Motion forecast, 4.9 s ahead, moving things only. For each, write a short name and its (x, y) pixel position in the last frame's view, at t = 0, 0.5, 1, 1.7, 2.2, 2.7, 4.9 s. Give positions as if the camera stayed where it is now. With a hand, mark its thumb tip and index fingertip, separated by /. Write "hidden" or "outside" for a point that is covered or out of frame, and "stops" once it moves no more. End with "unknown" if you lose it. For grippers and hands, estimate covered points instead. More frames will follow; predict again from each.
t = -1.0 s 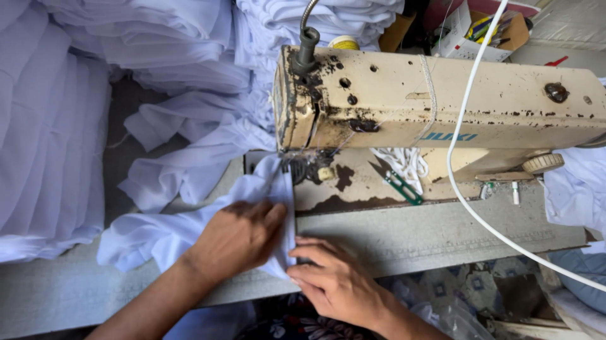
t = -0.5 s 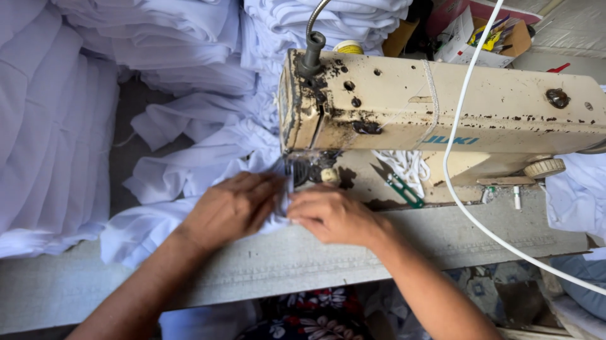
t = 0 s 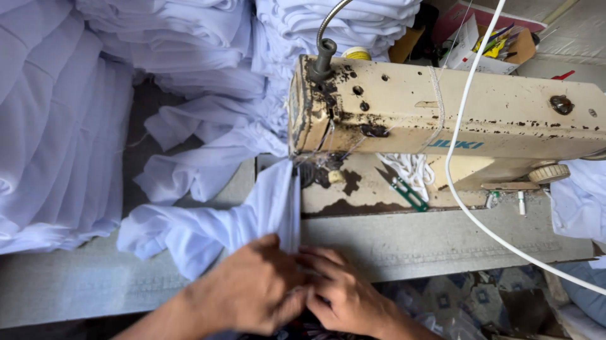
white fabric garment piece: (218, 227) (205, 217) (216, 214) (206, 196) (208, 187) stops
white fabric garment piece: hidden hidden hidden hidden (213, 329) (244, 320) outside
left hand: (312, 295)/(287, 296) (289, 221)/(302, 202) (282, 264)/(274, 258) (284, 199)/(293, 188) (241, 246)/(250, 246) (245, 297)/(237, 295) outside/(158, 302)
right hand: (303, 288)/(294, 272) (300, 254)/(293, 249) (288, 258)/(287, 249) (295, 222)/(287, 219) outside/(270, 335) (254, 291)/(248, 277) outside/(307, 327)

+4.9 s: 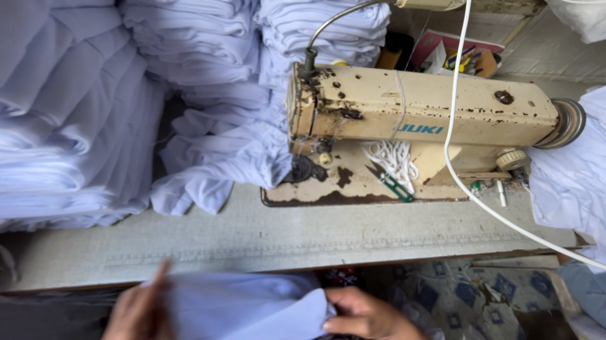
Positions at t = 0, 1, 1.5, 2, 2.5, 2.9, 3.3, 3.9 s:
white fabric garment piece: (244, 307) (310, 221) (309, 214) (307, 193) stops
white elastic strip: hidden hidden (389, 165) (321, 217) (274, 232) (272, 210) (294, 249) (303, 207)
left hand: (171, 310)/(177, 264) (290, 170)/(288, 166) (289, 155)/(289, 156) (318, 223)/(323, 193) (191, 243)/(194, 240) (180, 216)/(187, 213) (296, 235)/(302, 212) (304, 201)/(309, 194)
right hand: (319, 326)/(306, 308) (318, 168)/(327, 172) (382, 166)/(383, 160) (322, 224)/(315, 219) (365, 225)/(362, 221) (370, 203)/(364, 195) (304, 239)/(304, 232) (308, 201)/(306, 199)

